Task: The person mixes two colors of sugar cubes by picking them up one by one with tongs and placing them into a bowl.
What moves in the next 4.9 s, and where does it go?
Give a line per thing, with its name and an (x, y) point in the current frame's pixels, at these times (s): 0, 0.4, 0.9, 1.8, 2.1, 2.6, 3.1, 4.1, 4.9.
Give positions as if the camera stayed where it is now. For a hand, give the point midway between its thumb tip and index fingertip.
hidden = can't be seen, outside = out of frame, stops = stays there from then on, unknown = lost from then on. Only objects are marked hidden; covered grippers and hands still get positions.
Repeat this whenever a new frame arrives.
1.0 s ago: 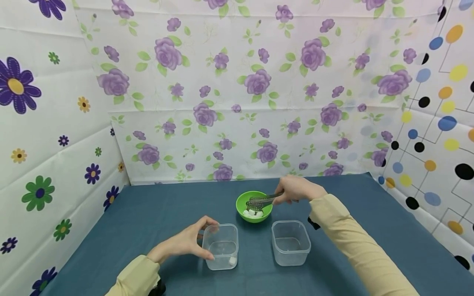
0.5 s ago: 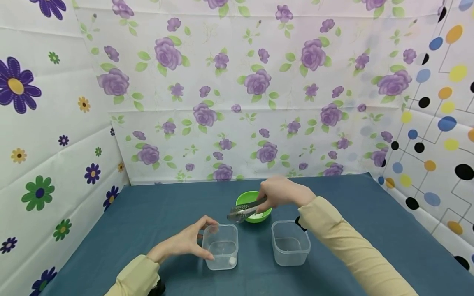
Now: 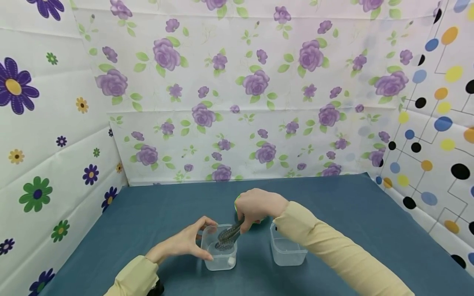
metal tongs: (233, 232) (230, 238) (230, 242) (228, 238) (231, 233) (234, 225) (252, 207) (268, 203) (293, 192)
white sugar cube: (231, 261) (231, 261) hidden hidden (221, 249) (221, 241) (238, 220) hidden hidden
right hand: (244, 227) (240, 234) (234, 236) (237, 233) (238, 231) (245, 224) (255, 207) (269, 204) (293, 196)

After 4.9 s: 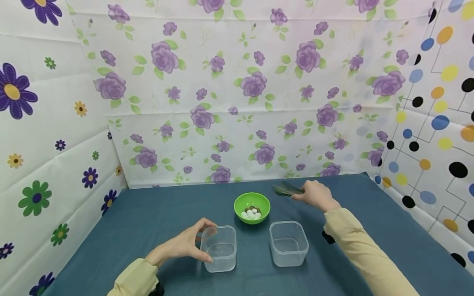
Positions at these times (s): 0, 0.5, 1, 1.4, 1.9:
metal tongs: (292, 192) (302, 197) (302, 200) (300, 202) (300, 205)
right hand: (291, 197) (300, 201) (299, 203) (299, 205) (298, 207)

